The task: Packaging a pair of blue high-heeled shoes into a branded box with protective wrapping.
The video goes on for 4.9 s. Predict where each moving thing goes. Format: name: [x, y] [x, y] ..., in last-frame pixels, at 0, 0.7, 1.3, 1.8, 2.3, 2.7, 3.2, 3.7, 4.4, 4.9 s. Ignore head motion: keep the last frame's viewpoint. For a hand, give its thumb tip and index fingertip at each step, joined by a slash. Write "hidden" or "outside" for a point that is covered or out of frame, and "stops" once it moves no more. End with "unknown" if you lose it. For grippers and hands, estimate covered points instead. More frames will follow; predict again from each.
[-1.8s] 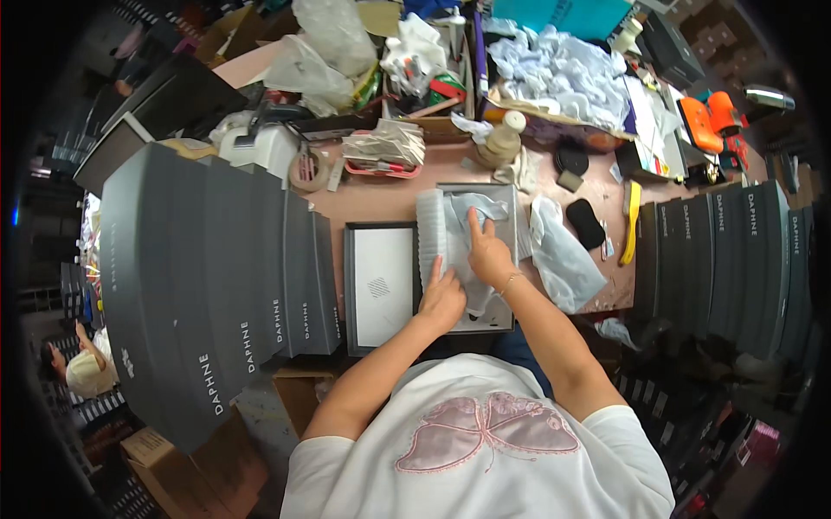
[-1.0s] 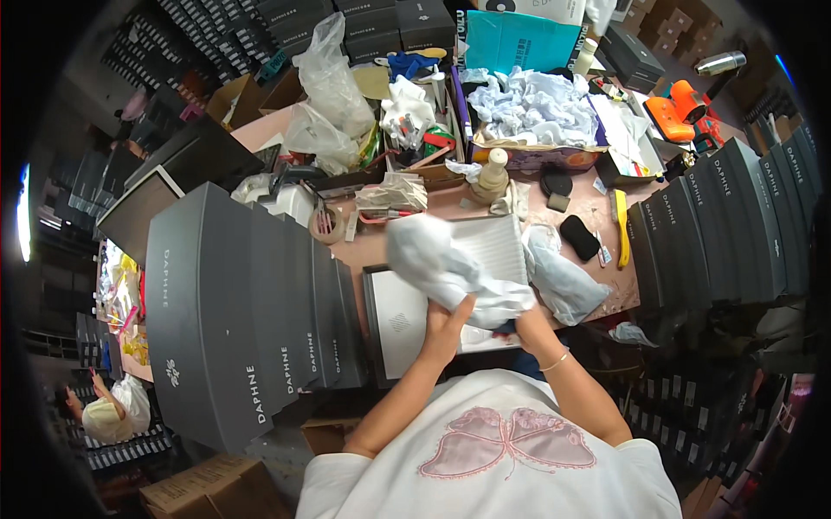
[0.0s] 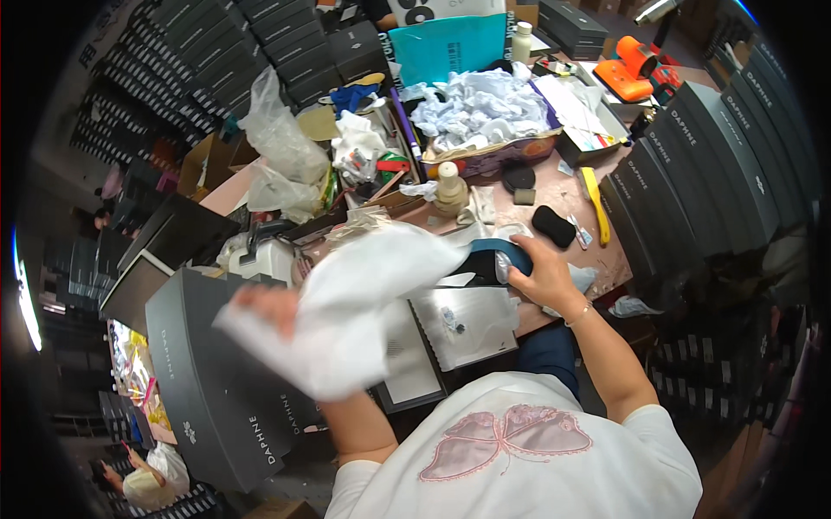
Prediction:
blue high-heeled shoe: [480, 263] [449, 345] [447, 354] [447, 352] [447, 358] [453, 371] [462, 373] [457, 378] [453, 366] [447, 362]
white shoe dust bag: [348, 305] [382, 335] stops
crumpled tissue paper wad: [503, 266] [445, 311] [461, 316] [438, 265] stops
white foam toe insert: hidden hidden [432, 334] [451, 289] stops
white foam toe insert: hidden hidden hidden [430, 332] [451, 269] [445, 265] [445, 265] [445, 265] [450, 254] [425, 337]
left hand: [236, 317]/[245, 301] [421, 323]/[463, 328] [410, 353]/[455, 353] [408, 354]/[455, 353] [407, 361]/[454, 361] [410, 362]/[449, 347] [415, 358]/[450, 341] [409, 323]/[433, 324] [405, 353]/[447, 341] [412, 360]/[456, 347]
right hand: [512, 270]/[516, 237] [461, 324]/[452, 306] [470, 313]/[468, 308] [460, 292]/[454, 280] [459, 312]/[463, 295] [399, 342]/[420, 353] [421, 349]/[426, 346] [417, 376]/[418, 358] [457, 277]/[452, 261] [457, 363]/[443, 351]

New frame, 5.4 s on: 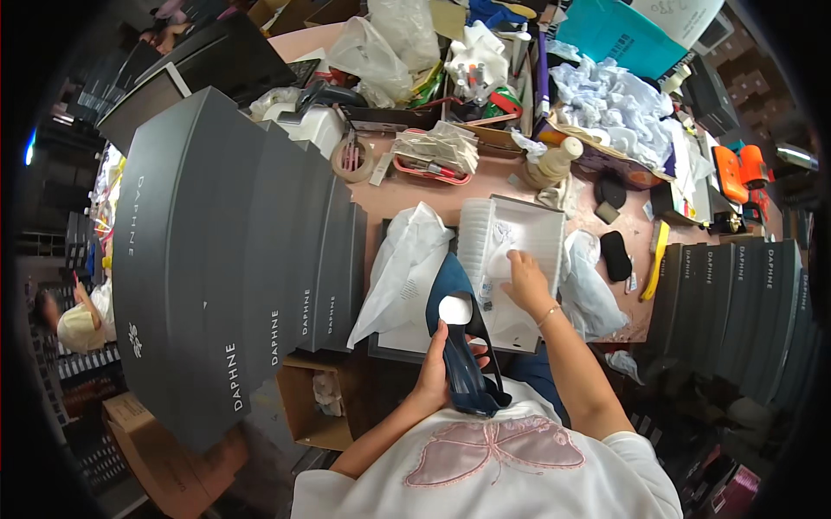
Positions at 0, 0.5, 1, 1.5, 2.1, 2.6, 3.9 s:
blue high-heeled shoe: [461, 337] [465, 331] [465, 329] [495, 335] [502, 325] [505, 340] [519, 293]
crumpled tissue paper wad: [504, 235] [504, 235] [503, 222] [489, 298] [504, 282] [505, 296] [526, 277]
white foam toe insert: [501, 266] [468, 305] [455, 304] hidden hidden hidden hidden
left hand: [434, 321]/[470, 339] [430, 309]/[476, 321] [427, 318]/[470, 334] [456, 308]/[504, 321] [475, 306]/[505, 314] [481, 314]/[511, 334] [496, 349]/[497, 334]
right hand: [499, 276]/[509, 254] [483, 314]/[489, 303] [503, 231]/[515, 219] [493, 312]/[500, 303] [498, 288]/[515, 284] [508, 299]/[519, 297] [510, 357]/[527, 342]

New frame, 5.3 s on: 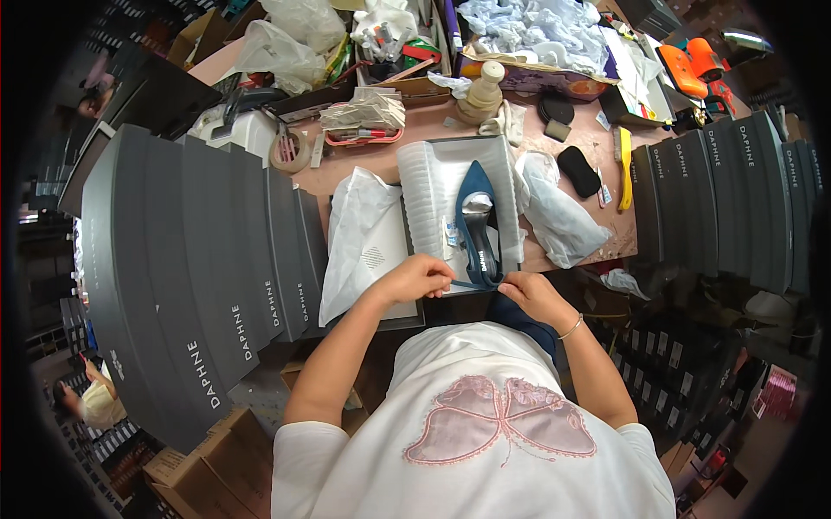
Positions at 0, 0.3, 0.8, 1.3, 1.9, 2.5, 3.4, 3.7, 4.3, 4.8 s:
blue high-heeled shoe: [476, 227] [477, 226] [476, 225] [470, 225] [363, 229] [352, 228] [352, 228] [352, 228] [351, 230] [362, 226]
blue high-heeled shoe: hidden hidden hidden hidden hidden hidden [507, 251] [559, 223] [558, 191] [558, 191]
white shoe dust bag: [560, 213] [560, 213] [560, 213] [560, 213] [557, 206] [522, 213] [452, 286] [469, 203] stops
crumpled tissue paper wad: [476, 208] [476, 208] [476, 208] [476, 208] [476, 208] [476, 208] [476, 208] [476, 208] [476, 208] [358, 219]
left hand: [450, 280]/[455, 282] [442, 264]/[457, 261] [468, 246]/[464, 217] [478, 279]/[469, 237] [363, 262]/[355, 249] [517, 273]/[504, 235] [417, 242]/[439, 233] [375, 229]/[400, 212] [343, 252]/[328, 240] [371, 259]/[355, 250]
right hand: [503, 289]/[509, 288] [501, 290]/[508, 290] [510, 261]/[512, 219] [484, 323]/[495, 278] [541, 246]/[565, 204] [525, 242]/[522, 220] [525, 272]/[513, 219] [569, 229]/[580, 218] [462, 220]/[460, 208] [374, 233]/[375, 216]

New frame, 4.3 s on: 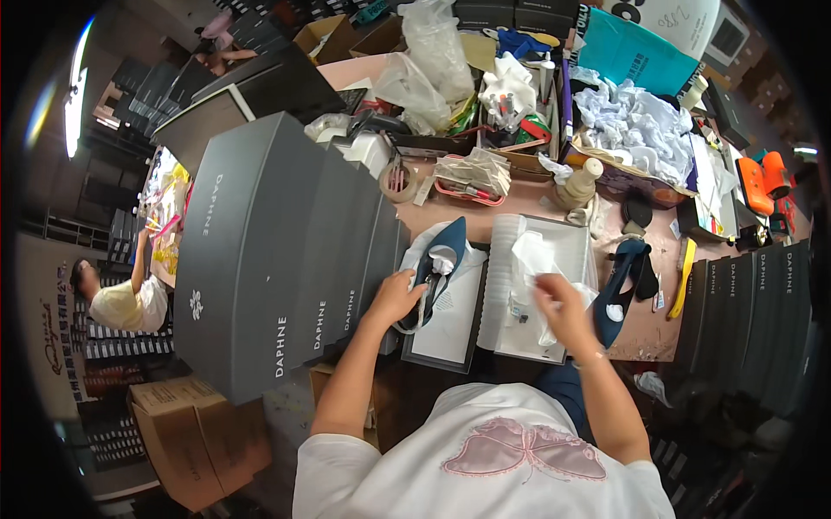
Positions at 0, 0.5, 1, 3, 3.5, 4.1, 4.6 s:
blue high-heeled shoe: [621, 288] [621, 288] [621, 288] [508, 327] [507, 341] [493, 329] [494, 324]
crumpled tissue paper wad: [614, 313] [614, 313] [614, 313] [508, 295] [502, 310] hidden hidden
left hand: [422, 285]/[412, 270] [442, 300]/[431, 287] [441, 295]/[423, 264] [484, 296]/[525, 314] [484, 313]/[517, 319] [461, 306]/[504, 321] [464, 307]/[498, 311]
right hand: [535, 292]/[537, 281] [454, 278]/[459, 264] [460, 262]/[461, 256] [518, 318]/[526, 296] [511, 325]/[518, 316] [515, 308]/[515, 301] [498, 326]/[509, 302]

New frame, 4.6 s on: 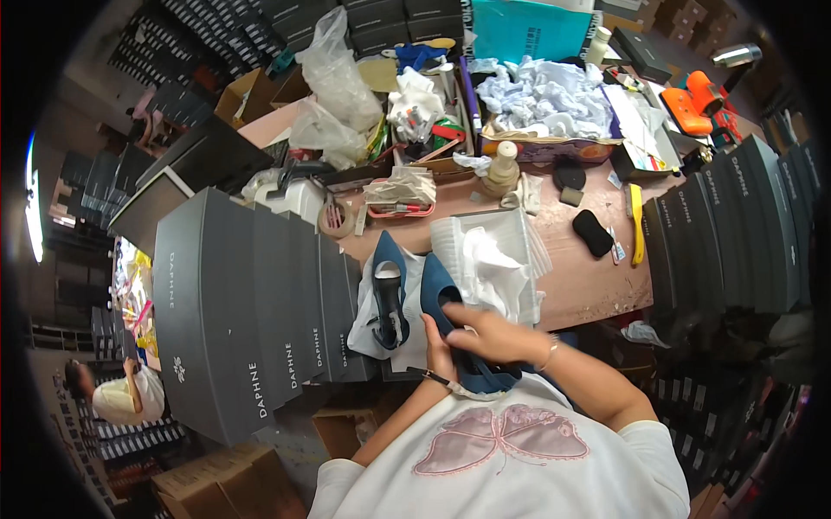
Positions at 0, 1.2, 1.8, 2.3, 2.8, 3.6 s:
blue high-heeled shoe: [454, 324] [473, 345] [465, 329] [468, 335] [458, 339] [464, 331]
white foam toe insert: hidden hidden [482, 313] [463, 307] [446, 314] [446, 314]
white foam toe insert: [478, 245] [478, 245] [478, 245] [478, 245] [482, 244] [477, 280]
left hand: [422, 316]/[458, 311] [443, 284]/[462, 287] [432, 313]/[472, 310] [438, 322]/[477, 317] [455, 332]/[469, 328] [436, 314]/[471, 313]
right hand: [455, 325]/[460, 300] [468, 360]/[465, 359] [497, 307]/[496, 291] [467, 328]/[466, 325] [497, 258]/[492, 241] [482, 284]/[477, 268]

